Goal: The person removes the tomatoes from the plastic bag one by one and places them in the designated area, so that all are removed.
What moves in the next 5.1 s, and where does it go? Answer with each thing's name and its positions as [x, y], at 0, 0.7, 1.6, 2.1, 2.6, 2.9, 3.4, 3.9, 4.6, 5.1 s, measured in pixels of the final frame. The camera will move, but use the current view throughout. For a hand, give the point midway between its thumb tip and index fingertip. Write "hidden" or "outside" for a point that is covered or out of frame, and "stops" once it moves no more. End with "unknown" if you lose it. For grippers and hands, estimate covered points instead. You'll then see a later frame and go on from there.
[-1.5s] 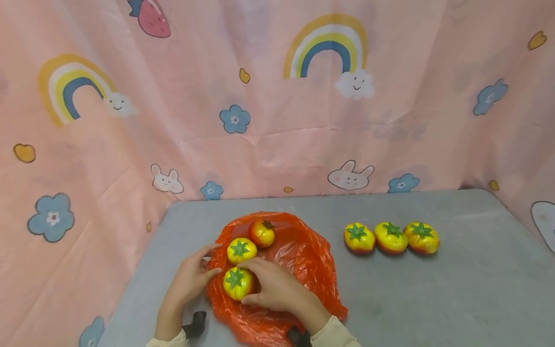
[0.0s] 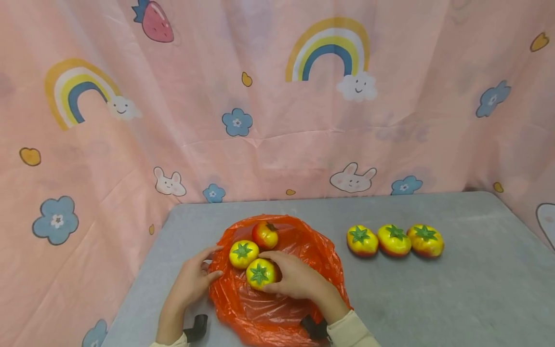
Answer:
yellow-red tomato with green top: [262, 274] [269, 267] [274, 260] [300, 259] [321, 265] [332, 270] [342, 273] [367, 256] [378, 256] [375, 269]
right hand: [267, 271] [276, 265] [281, 258] [305, 256] [327, 261] [337, 268] [347, 271] [373, 253] [384, 253] [381, 266]

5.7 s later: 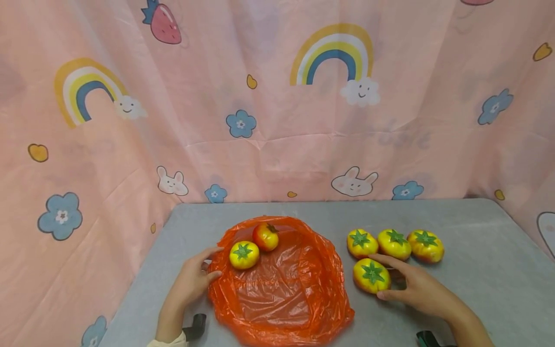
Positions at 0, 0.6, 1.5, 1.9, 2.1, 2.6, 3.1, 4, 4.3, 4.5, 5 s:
yellow-red tomato with green top: [266, 237] [266, 237] [266, 237] [266, 237] [266, 237] [266, 237] [266, 237] [264, 243] [262, 243] [261, 245] [268, 260]
right hand: [377, 273] [378, 272] [378, 272] [379, 271] [380, 271] [381, 267] [296, 251] [272, 250] [271, 248] [269, 251] [271, 259]

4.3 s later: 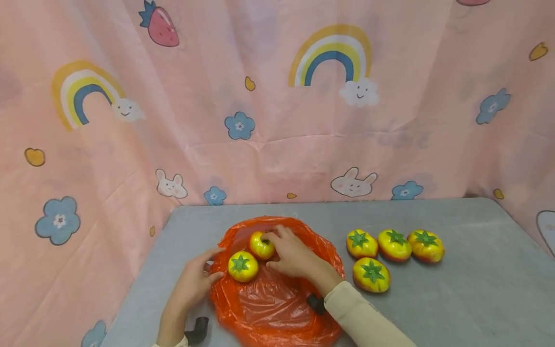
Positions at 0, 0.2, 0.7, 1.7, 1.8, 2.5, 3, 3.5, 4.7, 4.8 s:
yellow-red tomato with green top: [262, 245] [261, 247] [268, 262] [274, 271] [274, 271] [276, 272] [276, 273] [278, 270] [300, 275] [302, 276]
right hand: [271, 250] [269, 253] [271, 261] [277, 270] [276, 270] [281, 270] [280, 270] [283, 267] [304, 273] [306, 274]

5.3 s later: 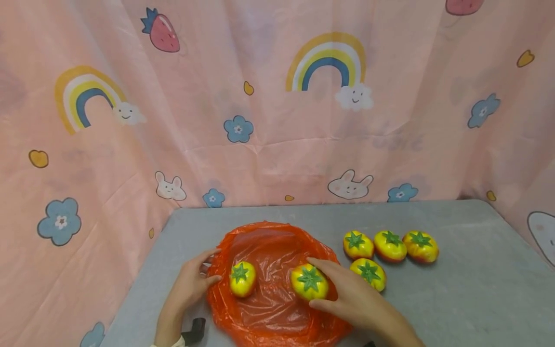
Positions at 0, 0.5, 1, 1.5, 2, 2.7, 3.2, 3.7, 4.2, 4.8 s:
yellow-red tomato with green top: [310, 282] [323, 286] [342, 284] [379, 264] [403, 263] [405, 274] stops
right hand: [315, 280] [325, 284] [344, 281] [381, 261] [409, 258] [411, 272] [409, 271] [416, 272] [412, 266] [404, 263]

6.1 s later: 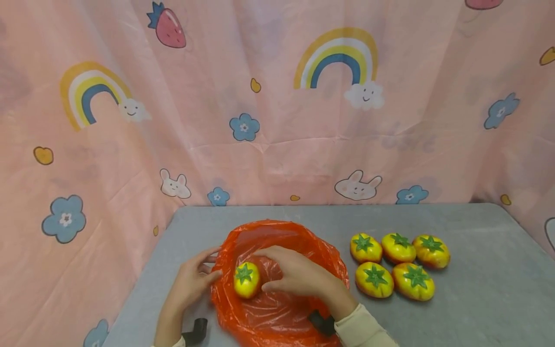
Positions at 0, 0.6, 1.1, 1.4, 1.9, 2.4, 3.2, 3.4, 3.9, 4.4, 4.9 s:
yellow-red tomato with green top: [247, 280] [247, 280] [254, 279] [252, 274] [252, 277] [251, 278] [267, 272] [274, 271] [295, 277] [318, 285] [337, 293]
right hand: [264, 271] [250, 276] [261, 278] [260, 273] [259, 276] [259, 277] [275, 271] [281, 270] [301, 275] [324, 283] [339, 290]

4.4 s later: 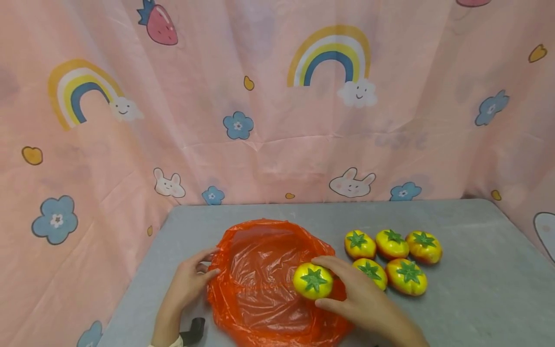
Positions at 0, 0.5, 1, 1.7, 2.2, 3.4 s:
yellow-red tomato with green top: [313, 281] [331, 289] [340, 291] [411, 261] [447, 266] [444, 277]
right hand: [318, 280] [333, 287] [345, 289] [419, 258] [452, 259] [447, 268]

